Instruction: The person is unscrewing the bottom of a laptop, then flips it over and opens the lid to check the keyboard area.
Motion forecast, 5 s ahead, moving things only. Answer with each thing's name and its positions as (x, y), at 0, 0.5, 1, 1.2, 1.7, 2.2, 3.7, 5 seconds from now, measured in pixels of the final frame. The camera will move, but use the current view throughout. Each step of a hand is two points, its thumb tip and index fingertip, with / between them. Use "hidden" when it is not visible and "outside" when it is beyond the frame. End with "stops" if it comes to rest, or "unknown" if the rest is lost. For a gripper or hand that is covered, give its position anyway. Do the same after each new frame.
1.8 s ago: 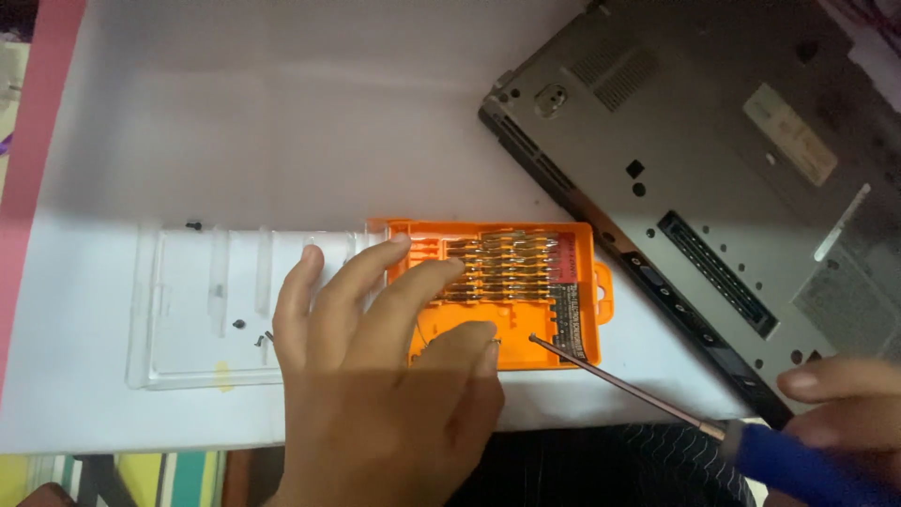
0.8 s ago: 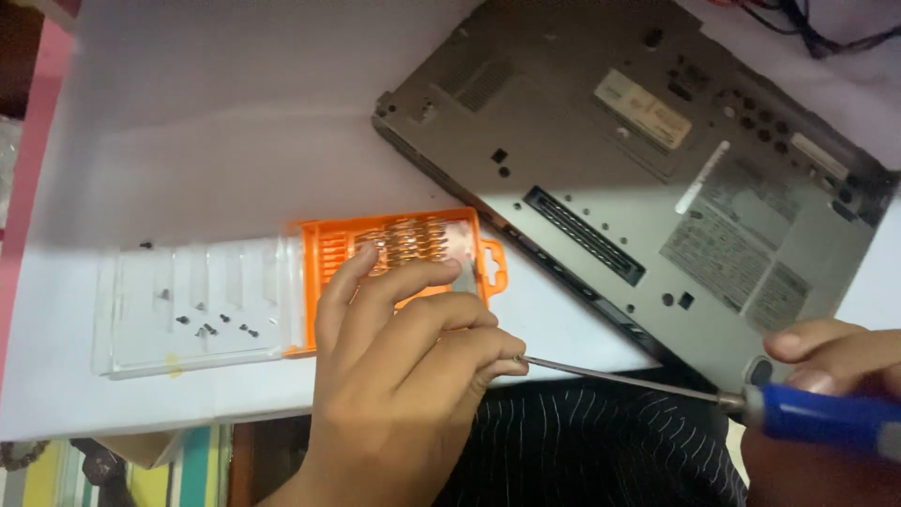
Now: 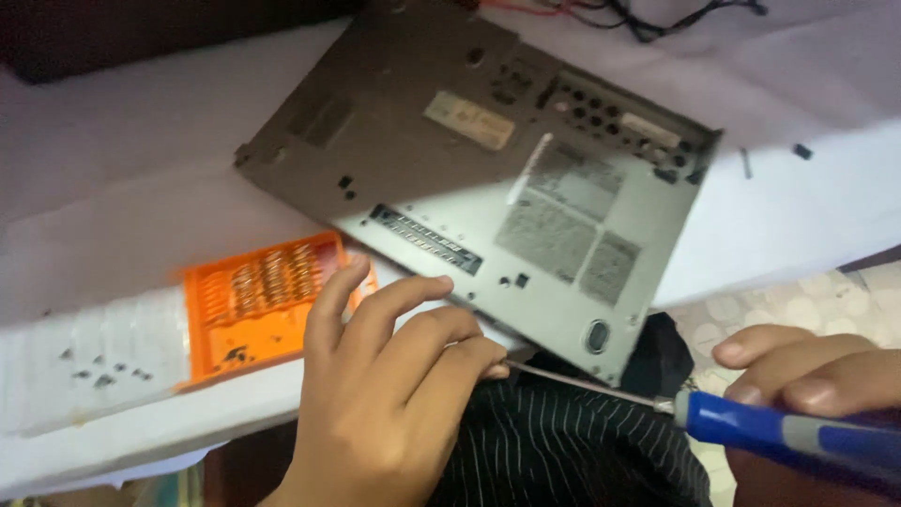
blue and grey screwdriver: (711, 415) (833, 386) (790, 338) (775, 348) (760, 289) (870, 323) (819, 307) (788, 236)
left hand: (477, 333)/(488, 360) (597, 312)/(602, 325) (593, 290)/(590, 284) (586, 284)/(582, 275) (604, 313)/(583, 225) (610, 321)/(588, 266) (592, 320)/(578, 259) (603, 317)/(593, 259)
right hand: (822, 454)/(805, 400) outside (790, 356)/(792, 317) (785, 366)/(786, 327) outside/(782, 276) outside (852, 313)/(814, 279) outside

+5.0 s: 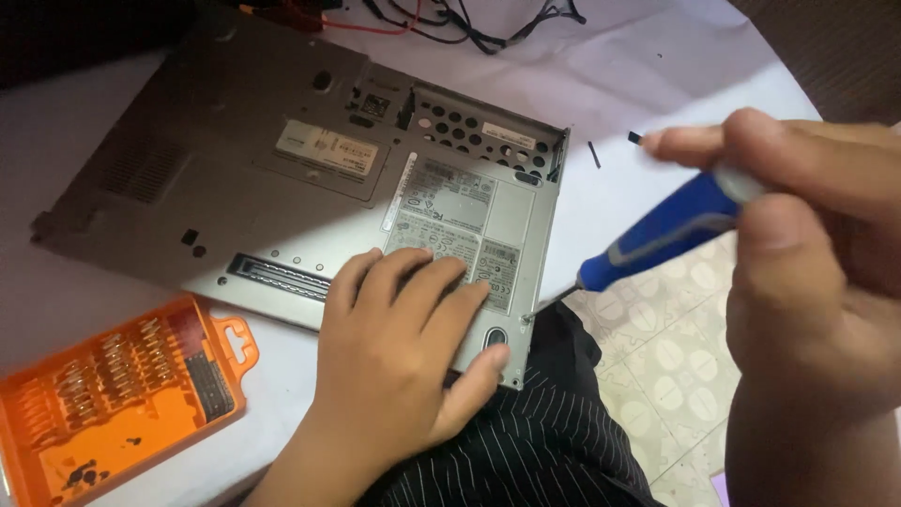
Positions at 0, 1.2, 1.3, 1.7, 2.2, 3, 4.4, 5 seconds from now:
blue and grey screwdriver: (641, 248) (686, 254) (692, 259) (675, 281) (681, 278) (687, 280) (650, 260) (704, 256)
left hand: (505, 347)/(485, 289) (663, 311)/(649, 258) (652, 304)/(672, 258) (656, 349)/(649, 281) (667, 373)/(644, 275) (639, 320)/(639, 282) (632, 344)/(634, 275) (512, 329)/(492, 278)
right hand: (764, 211)/(751, 133) (708, 263)/(796, 209) (718, 266)/(792, 230) (699, 291)/(724, 242) (705, 310)/(768, 211) (734, 289)/(812, 220) (606, 309)/(685, 215) (629, 266)/(662, 245)

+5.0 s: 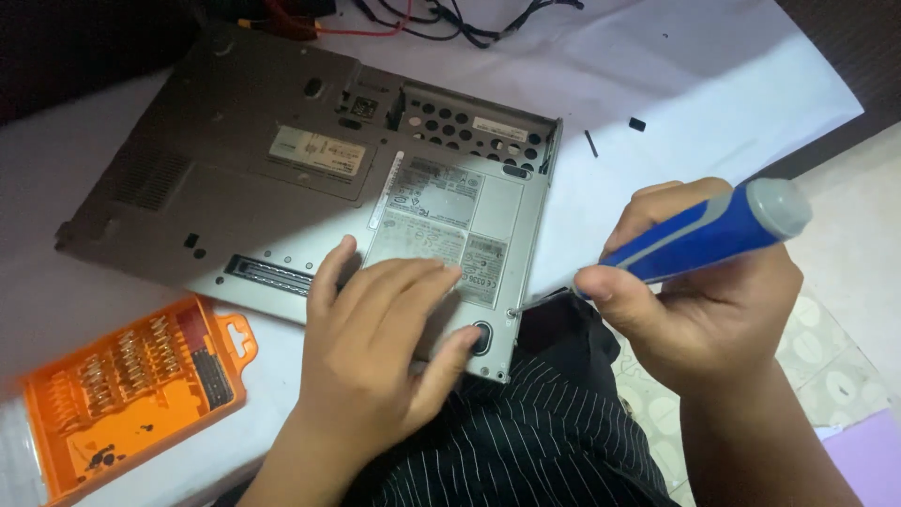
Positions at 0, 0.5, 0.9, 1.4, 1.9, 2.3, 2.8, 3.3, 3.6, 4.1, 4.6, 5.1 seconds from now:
blue and grey screwdriver: (662, 253) (662, 254) (656, 243) (638, 217) (616, 225) (622, 222) (588, 254) (329, 349) (412, 340) (426, 347) (395, 339) (348, 345)
left hand: (475, 330)/(456, 280) (498, 345)/(468, 282) (497, 345)/(468, 282) (502, 290)/(523, 252) (478, 296)/(510, 266) (523, 326)/(518, 283) (158, 432)/(157, 422) outside (55, 506)/outside outside outside outside
right hand: (585, 266)/(623, 243) (599, 259)/(616, 250) (591, 246)/(611, 252) (570, 213)/(598, 245) (619, 174)/(622, 215) (633, 167)/(624, 214) (607, 266)/(595, 257) (359, 356)/(344, 327) (428, 348)/(426, 300) (436, 337)/(430, 303) (412, 336)/(402, 300) (359, 346)/(358, 302)

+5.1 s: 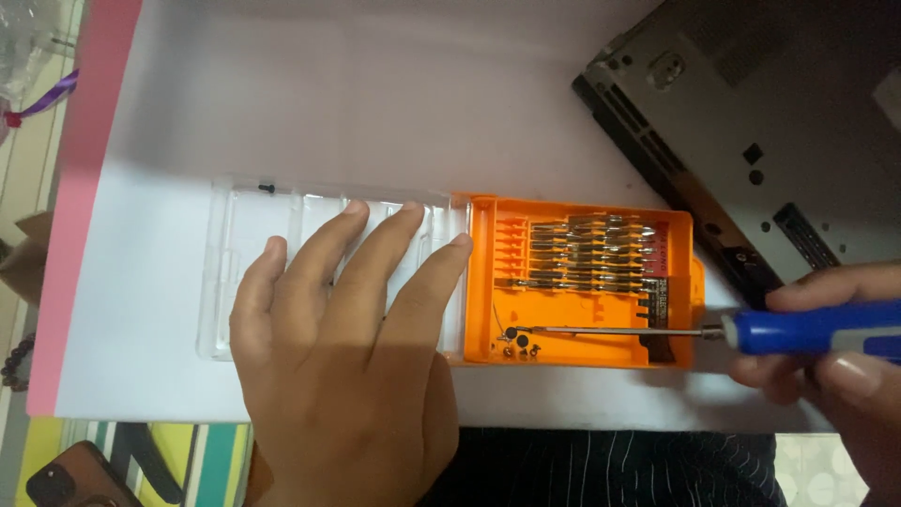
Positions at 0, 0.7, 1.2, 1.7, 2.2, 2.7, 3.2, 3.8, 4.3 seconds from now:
blue and grey screwdriver: (746, 331) (778, 335) (745, 334) (746, 317) (799, 310) (898, 297) outside outside outside
left hand: (419, 351)/(453, 240) (483, 328)/(477, 350) (428, 342)/(487, 376) (452, 331)/(470, 385) (575, 336)/(562, 278) (608, 361)/(575, 280) (573, 332)/(565, 292) (524, 326)/(508, 223) outside
right hand: (821, 358)/(781, 290) (842, 349)/(813, 299) (804, 356)/(774, 290) (788, 336)/(768, 284) (831, 330)/(784, 276) outside/(835, 255) outside/(889, 241) outside outside

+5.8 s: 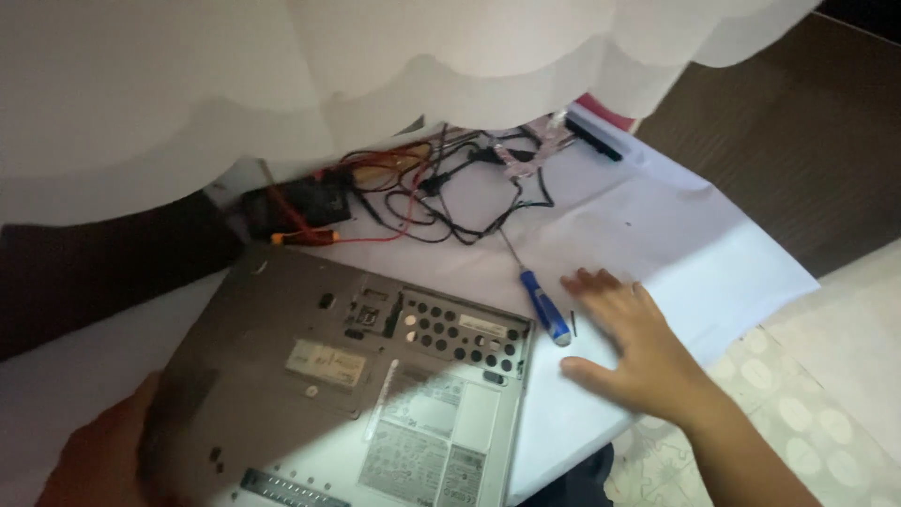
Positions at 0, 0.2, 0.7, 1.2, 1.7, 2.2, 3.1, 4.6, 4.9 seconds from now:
grey Dell laptop: (338, 401) (350, 398) (366, 398) (388, 392) (468, 352) (435, 380) (371, 372) (369, 417) (369, 410)
left hand: (206, 505)/(174, 366) outside/(206, 388) outside/(162, 374) (194, 499)/(124, 394) (225, 408)/(218, 351) (209, 438)/(227, 408) (234, 450)/(142, 410) outside outside
right hand: (559, 365)/(563, 277) (551, 311)/(545, 252) outside/(433, 427) (568, 490)/(508, 407) (725, 415)/(601, 316) (552, 243)/(543, 257) (465, 282)/(463, 226) (433, 505)/(413, 455) (432, 498)/(415, 450)

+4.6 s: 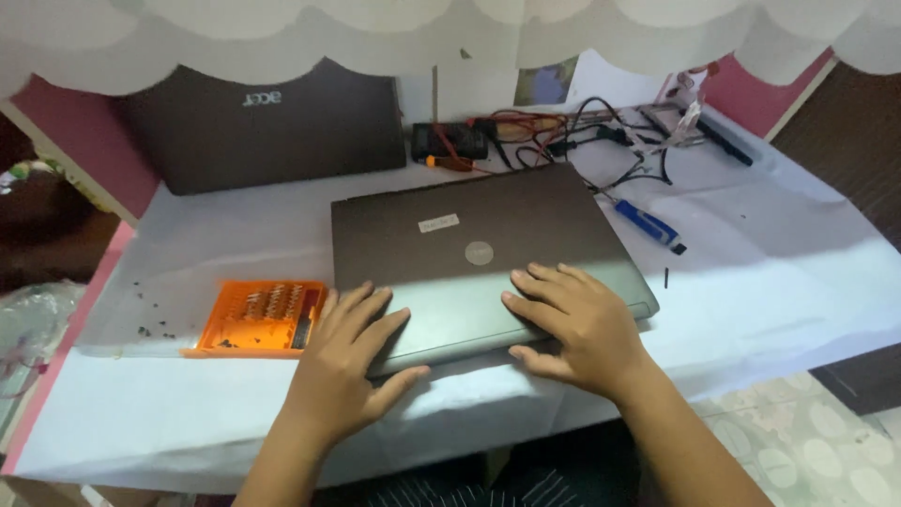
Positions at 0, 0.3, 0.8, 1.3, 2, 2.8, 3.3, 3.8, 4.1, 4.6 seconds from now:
grey Dell laptop: (481, 265) (483, 260) (483, 260) (496, 261) (471, 200) (455, 203) (462, 212) (473, 199) (474, 204) (471, 206)
left hand: (425, 373)/(405, 317) (424, 372)/(407, 317) (427, 365)/(405, 315) (401, 238)/(369, 210) (328, 6)/outside (298, 109)/(336, 122) (463, 155)/(403, 50) (511, 101)/outside (502, 106)/outside (429, 151)/(388, 45)
right hand: (509, 350)/(507, 302) (509, 348)/(508, 302) (516, 340)/(513, 303) (517, 349)/(526, 317) (517, 352)/(525, 322) (650, 268)/(639, 277) (544, 306)/(571, 267) (542, 305)/(567, 270) (553, 319)/(572, 273) (566, 326)/(577, 274)

